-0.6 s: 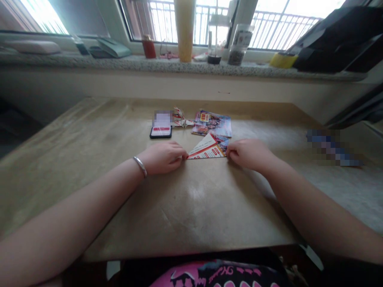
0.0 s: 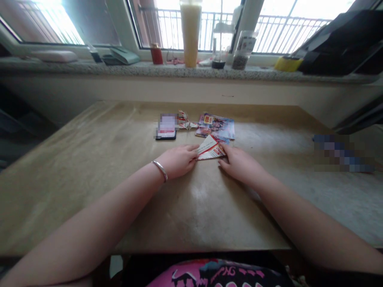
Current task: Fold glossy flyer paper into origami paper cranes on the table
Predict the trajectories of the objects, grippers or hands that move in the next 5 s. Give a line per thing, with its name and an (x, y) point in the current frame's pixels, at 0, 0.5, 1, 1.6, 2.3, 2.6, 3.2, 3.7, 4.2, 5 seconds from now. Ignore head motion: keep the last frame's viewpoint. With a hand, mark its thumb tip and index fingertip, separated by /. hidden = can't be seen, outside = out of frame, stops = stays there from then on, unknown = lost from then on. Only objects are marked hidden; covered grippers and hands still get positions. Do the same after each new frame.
folded glossy flyer sheet: (210, 149) (204, 158) (203, 160) (205, 158) (203, 160) (202, 160) (202, 159) (203, 151) (202, 146) (202, 146)
left hand: (196, 160)/(198, 160) (198, 170)/(202, 167) (199, 169)/(200, 147) (199, 169)/(197, 146) (193, 162)/(197, 145) (188, 161)/(190, 163) (186, 162)/(192, 155) (189, 159)/(190, 158) (191, 150)/(187, 148) (179, 152)/(183, 150)
right hand: (220, 160)/(219, 145) (214, 159)/(210, 144) (212, 161)/(204, 145) (218, 148)/(211, 146) (213, 165)/(205, 156) (215, 164)/(208, 155) (219, 164)/(212, 161) (219, 159)/(216, 160) (215, 153)/(214, 148) (225, 153)/(219, 150)

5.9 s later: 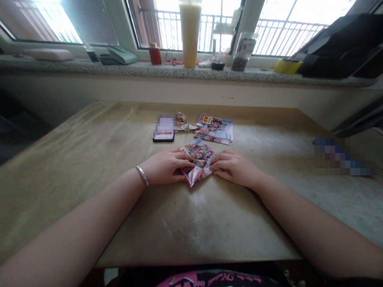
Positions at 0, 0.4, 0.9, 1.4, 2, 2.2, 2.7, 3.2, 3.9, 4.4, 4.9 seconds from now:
folded glossy flyer sheet: (198, 160) (198, 161) (200, 160) (200, 157) (199, 156) (199, 157) (199, 157) (198, 156) (198, 154) (198, 153) (199, 151)
left hand: (189, 177)/(198, 168) (188, 175)/(186, 177) (191, 170)/(193, 173) (191, 178)/(193, 172) (194, 170)/(189, 175) (193, 167)/(187, 172) (192, 163)/(187, 163) (191, 162)/(186, 163) (190, 158)/(188, 159) (192, 169)/(193, 164) (192, 166)/(194, 162)
right hand: (215, 172)/(211, 173) (216, 171)/(214, 175) (212, 175)/(211, 178) (215, 171)/(213, 175) (209, 173)/(208, 177) (210, 173)/(208, 174) (210, 170)/(203, 169) (210, 167)/(200, 165) (209, 165)/(204, 164) stops

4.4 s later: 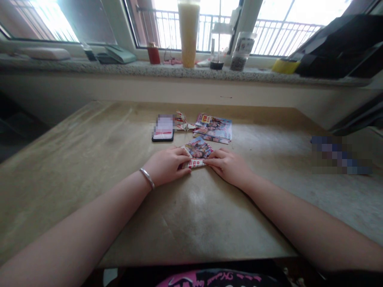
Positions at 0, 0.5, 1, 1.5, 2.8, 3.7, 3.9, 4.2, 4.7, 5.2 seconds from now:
left hand: (191, 168)/(192, 163) (191, 166)/(193, 161) (191, 164)/(192, 160) (193, 166)/(195, 160) (196, 170)/(200, 160) (198, 174)/(202, 161) (200, 175)/(202, 161) (201, 176)/(204, 163) (201, 176)/(205, 162) (201, 179)/(208, 163)
right hand: (209, 165)/(202, 163) (208, 163)/(204, 161) (208, 163)/(204, 162) (209, 164)/(204, 162) (210, 164)/(207, 164) (214, 163)/(210, 165) (214, 162)/(210, 164) (214, 162)/(212, 165) (215, 162)/(212, 165) (214, 165)/(207, 165)

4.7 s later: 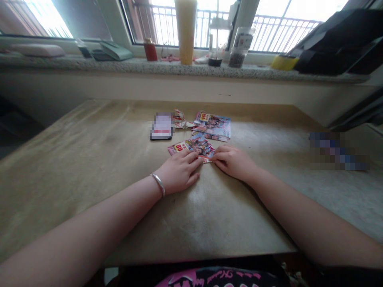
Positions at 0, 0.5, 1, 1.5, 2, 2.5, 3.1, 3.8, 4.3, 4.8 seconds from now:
left hand: (200, 175)/(204, 160) (201, 178)/(207, 161) (200, 178)/(205, 162) (200, 178)/(205, 162) (201, 178)/(206, 162) (201, 179)/(206, 163) (201, 178)/(207, 163) (198, 172)/(206, 164) (194, 170)/(201, 167) (190, 169)/(196, 168)
right hand: (214, 160)/(211, 163) (213, 163)/(206, 164) (214, 164)/(208, 164) (223, 163)/(216, 166) (230, 162)/(221, 166) (236, 161)/(227, 166) (220, 165)/(210, 166) stops

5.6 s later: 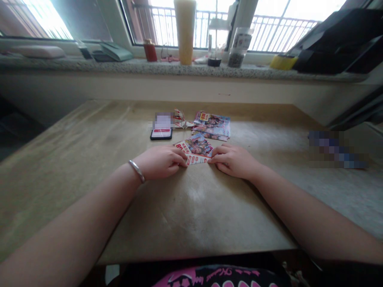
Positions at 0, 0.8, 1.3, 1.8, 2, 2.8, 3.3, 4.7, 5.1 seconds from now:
folded glossy flyer sheet: (196, 150) (195, 150) (196, 150) (197, 148) (198, 149) (197, 151) (198, 153) (203, 155) (204, 156)
left hand: (178, 165)/(187, 169) (171, 165)/(178, 171) (189, 164)/(187, 158) (190, 158)/(185, 160) (196, 160)/(192, 161) (186, 157)/(184, 158) (181, 157)/(178, 159) (186, 158)/(194, 156) (188, 160)/(193, 155)
right hand: (217, 163)/(209, 165) (218, 163)/(210, 165) (210, 161)/(208, 159) (209, 158)/(209, 160) (205, 161)/(204, 163) (211, 162)/(209, 164) (215, 164)/(213, 165) (209, 165)/(208, 144) (209, 163)/(209, 144)

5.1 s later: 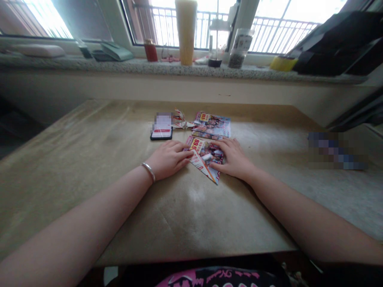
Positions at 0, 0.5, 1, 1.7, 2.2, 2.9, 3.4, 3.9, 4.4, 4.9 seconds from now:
folded glossy flyer sheet: (205, 156) (205, 159) (208, 154) (205, 149) (205, 150) (208, 151) (215, 152) (216, 153) (217, 153) (219, 154)
left hand: (190, 161)/(195, 155) (192, 162)/(196, 156) (196, 178)/(200, 163) (188, 163)/(188, 155) (188, 161)/(190, 154) (193, 176)/(199, 155) (193, 174)/(200, 159) (192, 174)/(202, 159) (194, 172)/(203, 160) (194, 175)/(206, 163)
right hand: (211, 164)/(210, 145) (218, 153)/(218, 149) (223, 145)/(221, 145) (223, 156)/(211, 151) (217, 160)/(210, 157) (221, 162)/(215, 164) (227, 157)/(222, 159) (226, 154)/(229, 156) stops

